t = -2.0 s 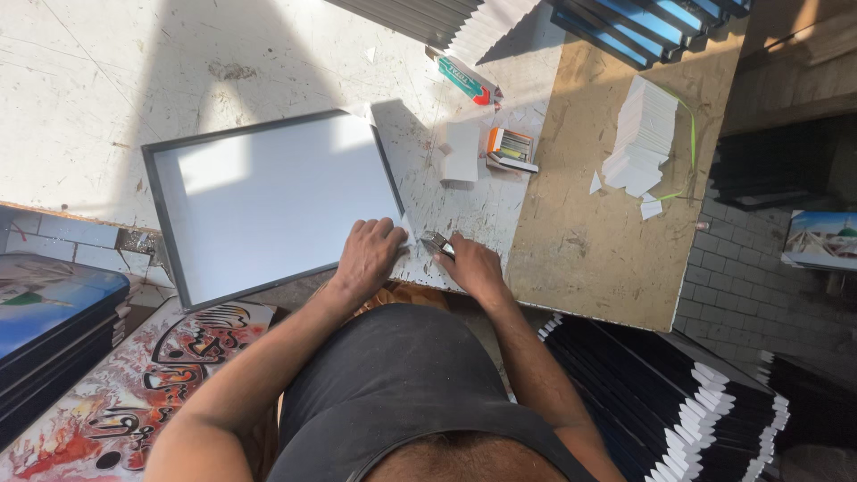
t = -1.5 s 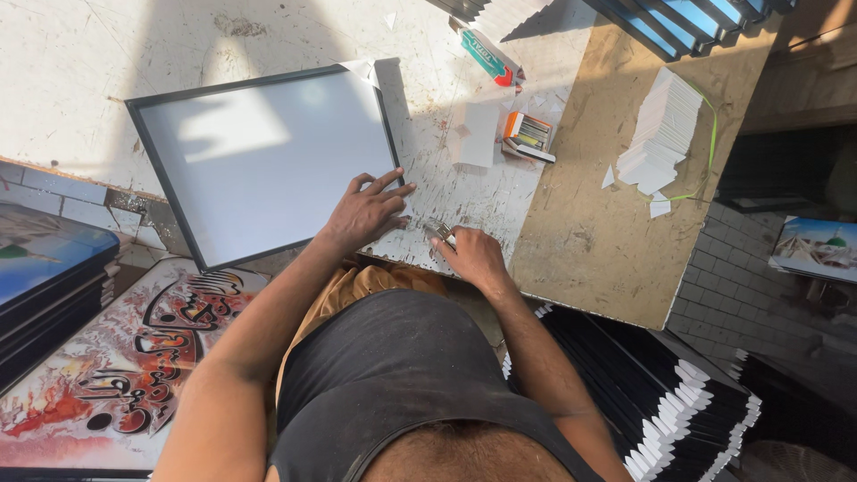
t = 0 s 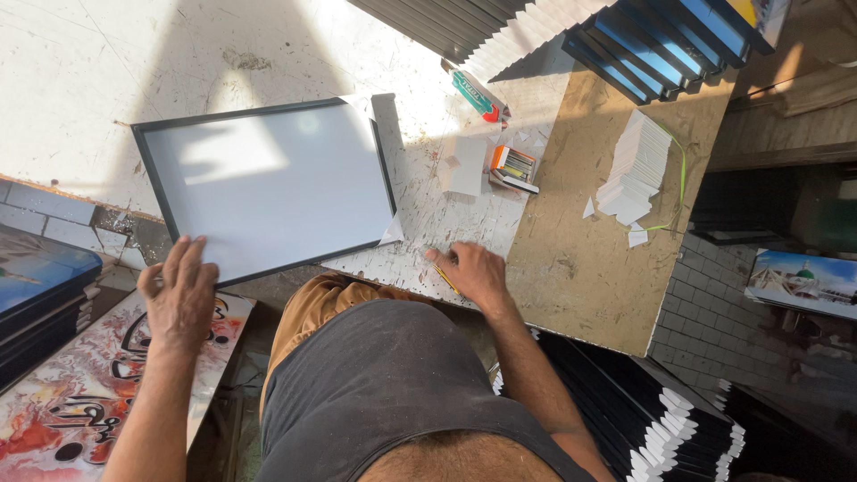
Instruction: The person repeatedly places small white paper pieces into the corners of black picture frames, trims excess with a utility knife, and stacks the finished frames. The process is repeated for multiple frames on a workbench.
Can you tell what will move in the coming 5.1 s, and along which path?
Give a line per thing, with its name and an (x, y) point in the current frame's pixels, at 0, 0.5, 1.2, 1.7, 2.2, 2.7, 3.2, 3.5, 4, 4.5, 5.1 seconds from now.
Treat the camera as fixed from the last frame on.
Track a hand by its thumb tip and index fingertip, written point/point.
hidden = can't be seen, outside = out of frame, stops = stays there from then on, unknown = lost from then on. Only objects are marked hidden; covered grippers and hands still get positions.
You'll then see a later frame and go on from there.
black picture frame with blue clock tower print: (265, 191) (279, 207) (261, 237) (276, 236) (280, 241) (290, 261) (319, 206) (267, 194) (294, 168) (300, 167) (304, 163)
small metal stapler: (443, 269) (456, 284) (456, 284) (456, 284) (456, 284) (456, 284) (452, 275) (450, 271) (443, 265) (426, 254) (426, 251)
white paper corner piece: hidden (464, 182) (489, 170) (400, 221) (386, 215) (409, 280) (344, 170) (390, 216) (402, 230) hidden hidden
left hand: (203, 277)/(211, 274) (232, 322)/(230, 301) (369, 240)/(347, 184) (389, 246)/(360, 185) (379, 251)/(375, 233) (401, 311)/(398, 252) (326, 185)/(322, 151) (351, 220)/(377, 197) (401, 247)/(398, 241) (408, 255)/(399, 242) (409, 254)/(400, 243)
right hand: (430, 258)/(456, 265) (471, 193)/(474, 181) (528, 215)/(529, 198) (432, 235)/(451, 213) (425, 239)/(443, 219) (411, 240)/(415, 266) (448, 198)/(444, 196) (433, 280)/(458, 259) (432, 278)/(457, 281) (420, 266)/(443, 269) (420, 264)/(442, 270)

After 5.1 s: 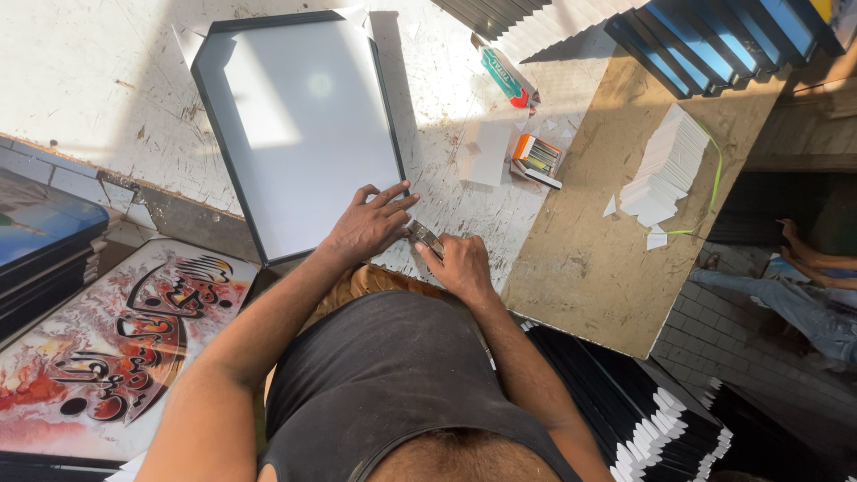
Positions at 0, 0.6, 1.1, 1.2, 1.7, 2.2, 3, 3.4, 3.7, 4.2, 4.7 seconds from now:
black picture frame with blue clock tower print: (303, 134) (301, 140) (295, 139) (302, 132) (321, 296) (321, 237) (324, 244) (329, 233) (351, 202) (292, 157) (295, 152)
small metal stapler: (426, 238) (426, 246) (475, 294) (475, 294) (475, 294) (475, 294) (475, 294) (475, 294) (475, 294) (443, 252) (434, 248)
white paper corner piece: hidden hidden (401, 221) (418, 215) (512, 315) hidden hidden hidden (560, 214) (400, 84) (405, 82)
white paper corner piece: hidden hidden hidden hidden (481, 169) (552, 220) (465, 255) (478, 282) (429, 184) (412, 217) hidden
left hand: (407, 237)/(399, 225) (399, 242)/(397, 218) (258, 260)/(267, 252) (268, 262)/(275, 253) (319, 355)/(326, 326) (452, 271)/(440, 202) (452, 294)/(440, 259) (452, 312)/(484, 258) (417, 212)/(420, 163) (409, 234)/(404, 226) (409, 240)/(399, 227)
right hand: (418, 248)/(440, 256) (417, 249)/(440, 255) (463, 214)/(487, 207) (472, 194)/(499, 172) (499, 168)/(499, 167) (578, 258)/(594, 240) (491, 272)/(515, 241) (474, 235)/(464, 261) (539, 219)/(528, 218) (433, 263)/(453, 261) (427, 257)/(449, 264)

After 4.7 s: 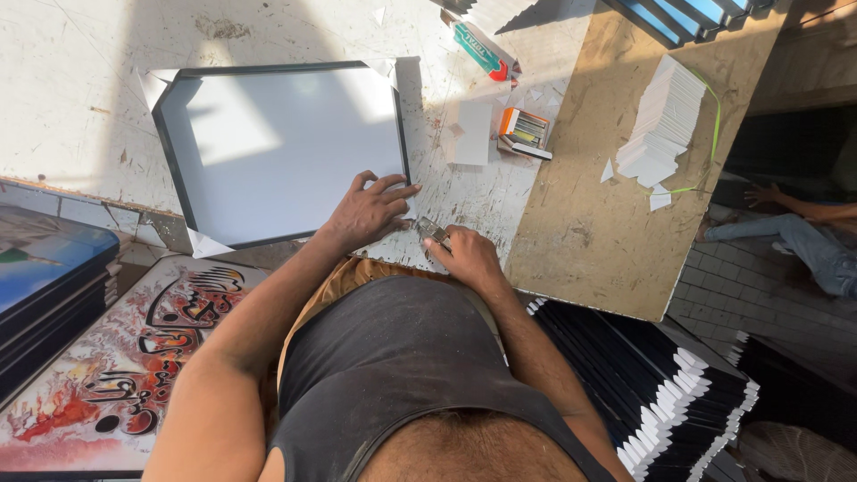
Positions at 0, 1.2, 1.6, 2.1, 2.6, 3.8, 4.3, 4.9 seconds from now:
black picture frame with blue clock tower print: (284, 154) (275, 154) (275, 153) (301, 151) (366, 204) outside outside outside
small metal stapler: (433, 234) (419, 230) (424, 230) hidden hidden (476, 247) stops
white paper corner piece: (384, 71) (382, 72) (374, 85) hidden hidden hidden hidden hidden
white paper corner piece: hidden hidden hidden (418, 192) (428, 159) hidden hidden hidden
left hand: (407, 230)/(395, 218) (405, 230)/(396, 216) (394, 229)/(390, 206) (386, 216)/(377, 204) (410, 195)/(380, 171) (673, 404)/(613, 414) (569, 238)/(558, 196) outside
right hand: (427, 244)/(450, 249) (411, 236)/(430, 242) (417, 243)/(437, 239) (460, 219)/(482, 174) (482, 210)/(479, 192) outside outside outside

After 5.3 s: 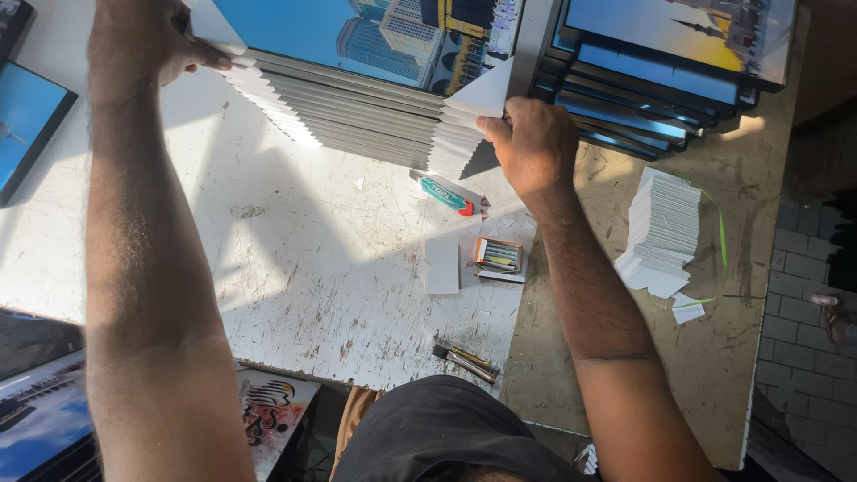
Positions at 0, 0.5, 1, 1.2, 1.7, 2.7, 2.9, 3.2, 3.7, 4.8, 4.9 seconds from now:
black picture frame with blue clock tower print: (368, 33) (346, 3) (346, 3) (346, 3) (346, 3) (346, 3) hidden hidden hidden hidden hidden
black picture frame with sunset mosque print: (680, 29) (680, 29) (680, 29) (680, 29) (714, 65) (437, 259) (315, 329) (210, 393) (87, 382) (204, 356) (210, 355)
white paper corner piece: hidden hidden hidden hidden hidden hidden hidden (415, 268) (398, 258) (336, 325) (331, 313)
left hand: (226, 68)/(188, 49) (332, 289)/(298, 261) (344, 332)/(315, 304) (345, 333)/(316, 306) (341, 333)/(312, 306) (256, 314)/(278, 236) (172, 349)/(167, 287) (244, 360)/(247, 334) (285, 350)/(287, 334) (324, 330)/(316, 312) (324, 328)/(319, 319)
right hand: (477, 122)/(501, 138) (482, 213)/(487, 201) (546, 65)/(552, 57) (555, 27)/(551, 29) (629, 96)/(595, 97) (514, 358)/(505, 334) (436, 353)/(437, 313) (422, 310)/(429, 281) (405, 276)/(408, 274) (354, 330)/(362, 322) (356, 329)/(364, 322)

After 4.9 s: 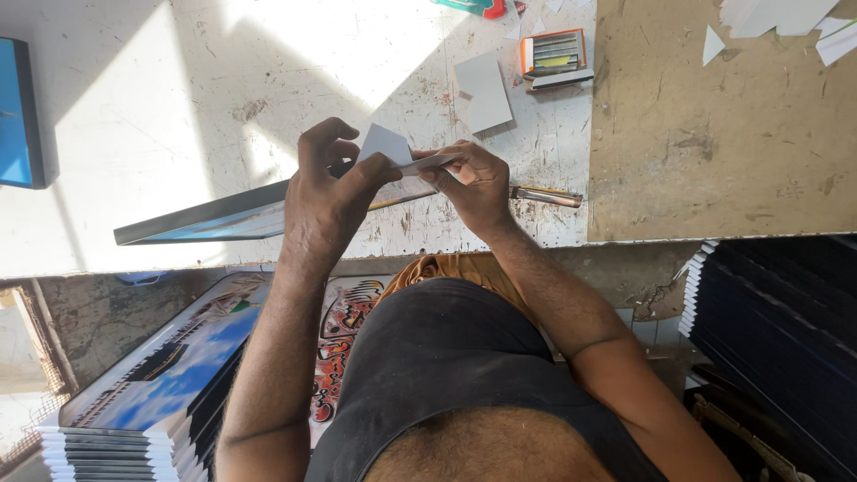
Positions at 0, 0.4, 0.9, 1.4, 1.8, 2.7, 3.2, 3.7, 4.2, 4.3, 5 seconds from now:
black picture frame with sunset mosque print: (274, 210) (274, 217) (253, 228) (265, 242) (304, 202) (318, 203) (322, 204) (314, 207) (196, 337) (168, 367) (120, 342)
small metal stapler: (546, 195) (546, 195) (546, 195) (520, 179) (522, 186) (476, 196) (472, 198) (508, 211) stops
white paper corner piece: (392, 151) (400, 167) (400, 184) (398, 195) (431, 184) hidden hidden (439, 191) (302, 225) (276, 258) hidden
white paper corner piece: hidden hidden hidden hidden hidden hidden hidden hidden hidden (485, 94) (321, 228)
left hand: (391, 174)/(382, 161) (394, 180)/(379, 172) (405, 203)/(392, 165) (408, 210)/(392, 188) (445, 198)/(438, 191) (462, 203)/(447, 197) (457, 211)/(444, 190) (315, 298)/(319, 296) (261, 359)/(252, 354) (236, 354)/(221, 344) (270, 304)/(175, 256)
right hand: (426, 175)/(432, 163) (420, 181)/(422, 154) (383, 164)/(392, 183) (500, 201)/(521, 166) (513, 204)/(538, 193) (472, 205)/(503, 202) (477, 203)/(506, 199) (494, 160)/(527, 141) (501, 84)/(493, 80) (494, 85)/(492, 77) (360, 243)/(362, 208)

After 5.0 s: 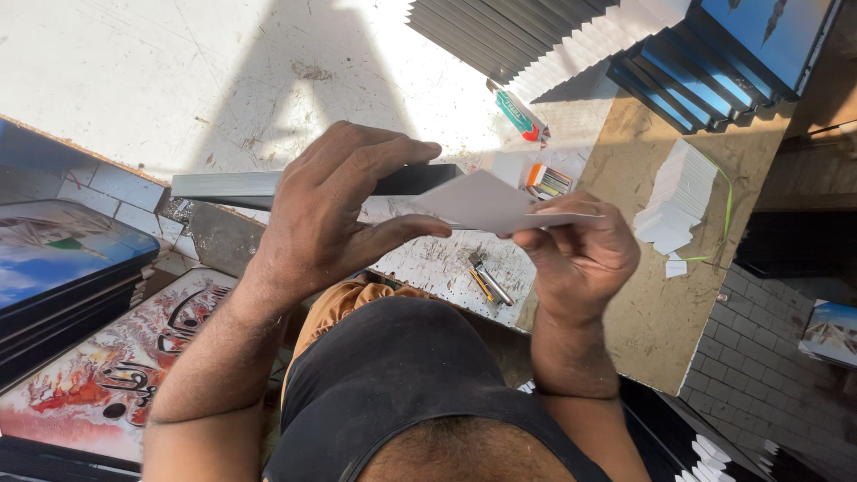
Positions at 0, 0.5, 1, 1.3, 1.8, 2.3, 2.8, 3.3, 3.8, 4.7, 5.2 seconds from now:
black picture frame with sunset mosque print: (315, 187) (330, 197) (342, 217) (359, 221) (364, 177) (325, 163) (327, 168) (329, 165) (332, 165) (350, 209) (390, 221)
small metal stapler: (489, 280) (489, 280) (489, 280) (489, 280) (489, 280) (475, 261) (451, 252) (452, 249) (454, 254) (502, 283) (502, 283)
white paper corner piece: hidden hidden hidden hidden hidden (371, 68) (381, 72) (391, 76) (383, 70) (386, 140) hidden
white paper corner piece: (489, 205) (435, 198) (455, 232) (456, 254) (395, 171) (425, 233) (426, 234) (428, 236) (430, 237) (507, 253) (557, 249)
white paper corner piece: hidden hidden hidden hidden hidden hidden hidden hidden hidden (505, 197) (584, 146)
left hand: (441, 236)/(425, 154) (442, 217)/(421, 188) (439, 258)/(431, 223) (449, 277)/(458, 212) (390, 191)/(381, 164) (429, 249)/(420, 241) (434, 258)/(423, 248) (435, 256)/(423, 247) (422, 261)/(417, 236) (342, 308)/(346, 288) (447, 252)/(446, 209)
right hand: (522, 232)/(544, 211) (479, 221)/(499, 201) (476, 233)/(473, 217) (457, 219)/(446, 242) (487, 230)/(507, 221) (467, 273)/(487, 273) (447, 264)/(466, 265) (442, 261)/(460, 265) (447, 264)/(466, 269) (517, 200)/(518, 195) (622, 181)/(618, 174)

